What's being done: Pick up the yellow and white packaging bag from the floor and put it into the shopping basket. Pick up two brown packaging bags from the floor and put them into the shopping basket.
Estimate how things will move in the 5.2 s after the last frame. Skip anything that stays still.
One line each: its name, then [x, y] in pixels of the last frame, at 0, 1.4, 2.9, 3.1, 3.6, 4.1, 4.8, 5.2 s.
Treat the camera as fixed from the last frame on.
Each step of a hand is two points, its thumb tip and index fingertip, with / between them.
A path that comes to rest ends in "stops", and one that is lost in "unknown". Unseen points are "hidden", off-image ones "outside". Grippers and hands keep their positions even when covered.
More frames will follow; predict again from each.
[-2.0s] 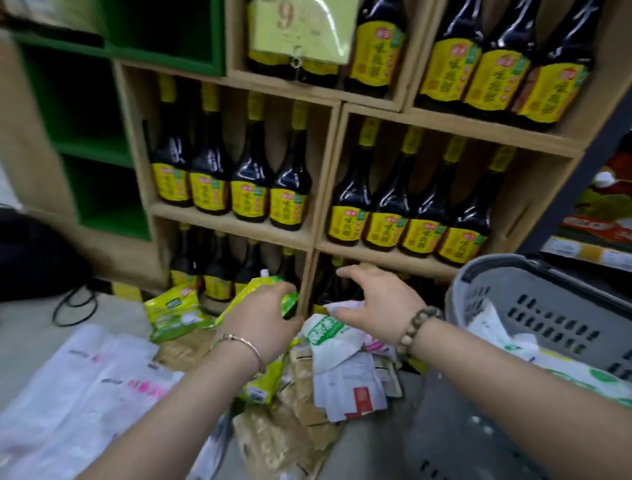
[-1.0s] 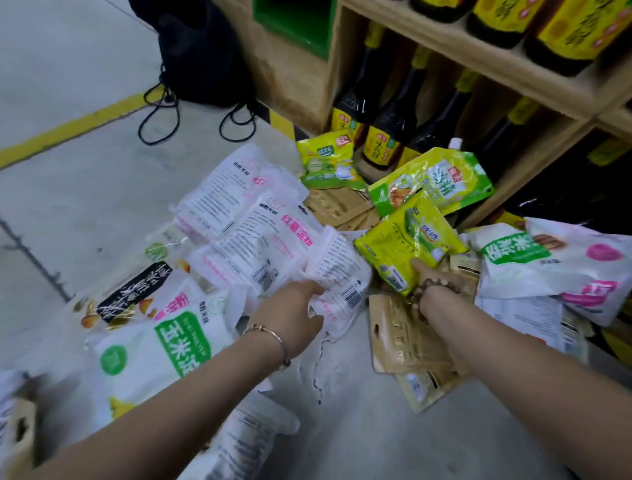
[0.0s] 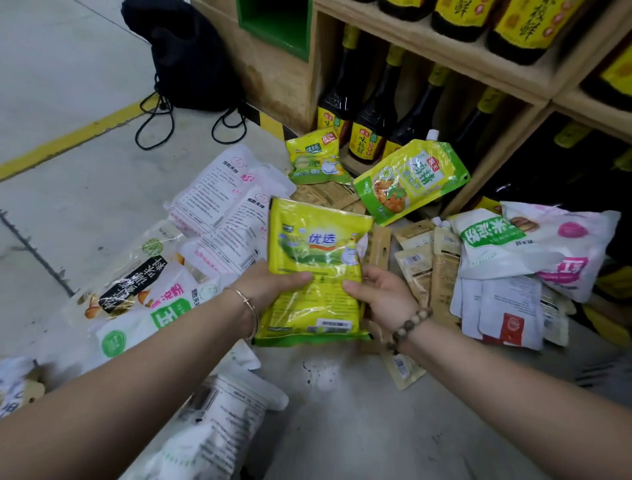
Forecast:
yellow seasoning bag: [316, 272] [254, 334] outside outside outside outside outside outside
white and pink starch bag: hidden [411, 305] outside outside outside hidden hidden hidden
left hand: [309, 279]/[308, 270] [250, 331]/[256, 315] outside outside outside outside outside [448, 278]/[407, 237]
right hand: [340, 286]/[339, 276] [435, 305]/[433, 300] outside outside outside outside outside [526, 269]/[522, 259]

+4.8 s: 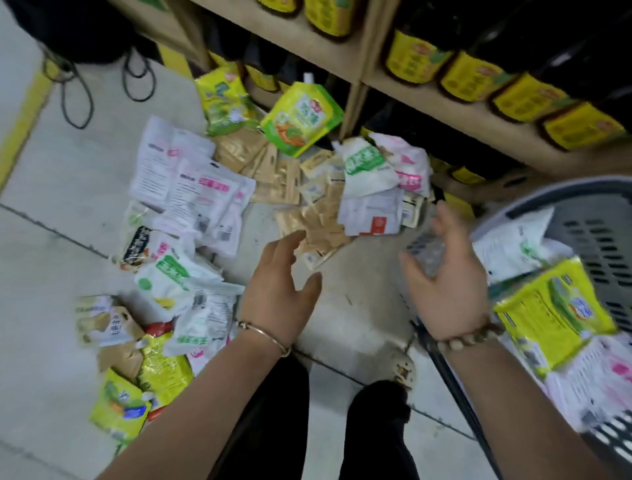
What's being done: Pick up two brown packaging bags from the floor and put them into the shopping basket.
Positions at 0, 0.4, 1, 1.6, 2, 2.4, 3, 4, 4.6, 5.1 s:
flat brown pouch: [301, 226] [301, 226] [297, 231] [265, 219] [256, 256] [253, 261] [240, 233] [216, 241] [201, 218] [440, 234]
flat brown pouch: [318, 252] [318, 252] [318, 252] [318, 252] [311, 242] [306, 238] [279, 237] [257, 243] [261, 238] [474, 291]
flat brown pouch: hidden [312, 190] [312, 190] [312, 190] [312, 190] [312, 190] [312, 190] [288, 198] [359, 198] [590, 309]
left hand: [316, 271]/[305, 229] [270, 254]/[256, 228] [284, 257]/[280, 247] [272, 241]/[257, 237] [265, 264]/[257, 261] [261, 269]/[255, 265] [269, 238]/[270, 240] [249, 245]/[245, 244] [247, 234]/[245, 232] [456, 280]/[467, 276]
right hand: [399, 252]/[437, 199] [338, 219]/[350, 202] [298, 216]/[294, 205] [275, 201]/[277, 206] [302, 233]/[294, 215] [291, 237]/[297, 228] [276, 216]/[278, 214] [294, 182]/[297, 178] [381, 210]/[389, 194] [628, 356]/outside

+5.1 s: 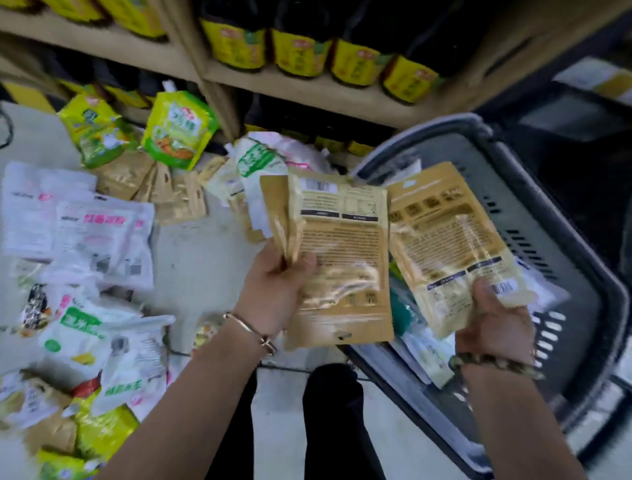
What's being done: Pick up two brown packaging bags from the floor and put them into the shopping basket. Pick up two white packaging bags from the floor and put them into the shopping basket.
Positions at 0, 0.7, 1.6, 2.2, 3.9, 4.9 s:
flat brown pouch: [275, 213] [397, 177] [366, 222] [382, 214] hidden hidden
flat brown pouch: [338, 259] [408, 222] [388, 259] [396, 257] hidden hidden
flat brown pouch: [454, 247] [455, 266] [426, 295] [433, 294] hidden hidden
pair of white mushroom seasoning packets: hidden hidden hidden hidden [285, 205] [227, 255]
left hand: [320, 253]/[324, 247] [394, 215]/[370, 180] [396, 265]/[401, 228] [400, 247]/[392, 228] [233, 235]/[230, 217] [207, 260]/[211, 260]
right hand: [491, 281]/[497, 290] [471, 297]/[484, 307] [407, 294]/[428, 270] [416, 285]/[435, 252] [287, 213]/[292, 212] [258, 242]/[251, 243]

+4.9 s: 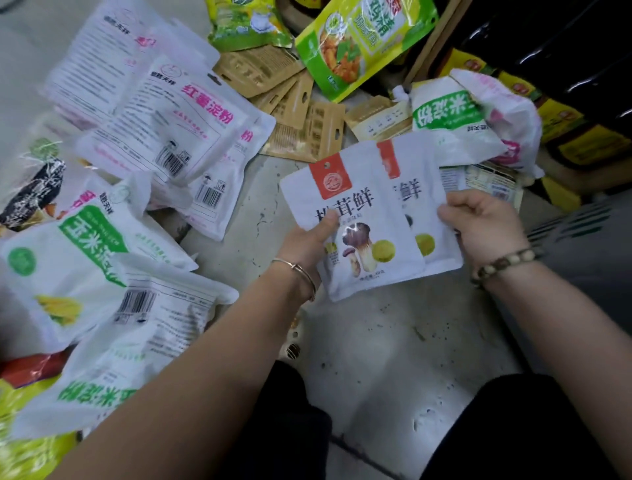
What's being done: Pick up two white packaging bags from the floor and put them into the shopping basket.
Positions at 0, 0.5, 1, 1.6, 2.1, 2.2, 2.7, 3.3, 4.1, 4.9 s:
pair of white mushroom seasoning packets: [370, 218] [379, 225] [362, 223] [350, 216] [594, 16] hidden hidden outside outside hidden
single white mushroom seasoning packet: [452, 180] [452, 180] [432, 202] [453, 218] outside hidden hidden outside outside hidden
left hand: [336, 214]/[343, 217] [347, 210]/[351, 221] [356, 217]/[353, 218] [344, 213]/[340, 212] [471, 26]/[462, 11] unknown
right hand: [438, 210]/[434, 205] [428, 215]/[424, 206] [428, 193]/[465, 188] [458, 218]/[471, 212] outside outside unknown

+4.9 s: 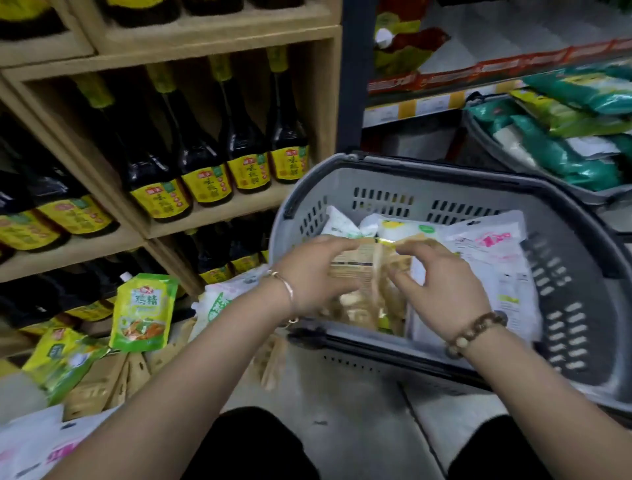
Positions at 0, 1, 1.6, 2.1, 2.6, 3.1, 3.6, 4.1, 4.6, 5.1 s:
white and green corn starch bag: [219, 307] [229, 310] [210, 348] [218, 383] [197, 377] [158, 370] [82, 330] [77, 267] [310, 214] [360, 238]
white and pink starch bag: [234, 296] [234, 296] [234, 296] [234, 296] [239, 298] [224, 317] [168, 275] [199, 204] [416, 198] [421, 247]
left hand: [351, 279]/[350, 239] [207, 360]/[207, 347] [203, 371]/[170, 330] [217, 384]/[209, 376] [191, 376]/[188, 373] [151, 368]/[150, 366] [64, 333]/[72, 327] [45, 273]/[55, 261] [305, 208]/[312, 202] [351, 223]/[329, 217]
right hand: [378, 268]/[382, 246] [237, 311]/[255, 317] [219, 327]/[216, 326] [214, 345]/[210, 340] [233, 306]/[239, 313] [233, 322]/[229, 316] [184, 283]/[171, 281] [223, 210]/[210, 201] [427, 216]/[419, 210] [432, 249]/[448, 239]

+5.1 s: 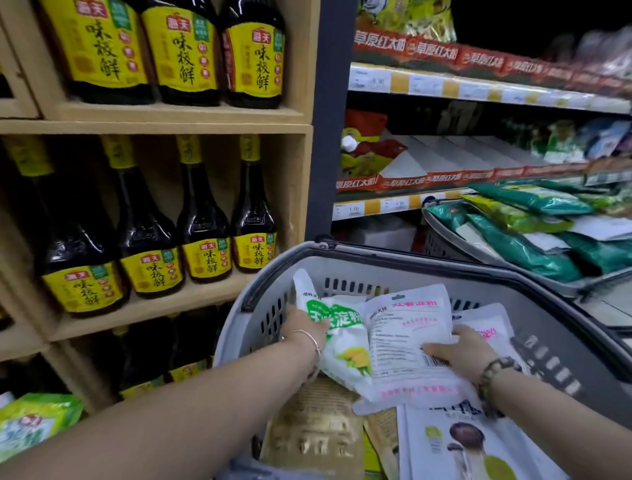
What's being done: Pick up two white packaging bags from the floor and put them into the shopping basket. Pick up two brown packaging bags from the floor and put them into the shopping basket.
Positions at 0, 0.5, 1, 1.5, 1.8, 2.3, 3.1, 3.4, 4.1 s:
white and green corn starch bag: [338, 336] [329, 342] [326, 343] [326, 349] [326, 349] hidden hidden hidden hidden
left hand: [326, 317]/[301, 310] [369, 339]/[347, 303] [365, 343]/[348, 311] [282, 309]/[282, 264] [59, 394]/[57, 346] outside outside outside outside
right hand: [422, 349]/[437, 337] [382, 335]/[383, 305] [381, 338]/[383, 309] [290, 296]/[289, 260] [68, 349]/[72, 303] outside/[131, 471] outside outside outside/[162, 479]

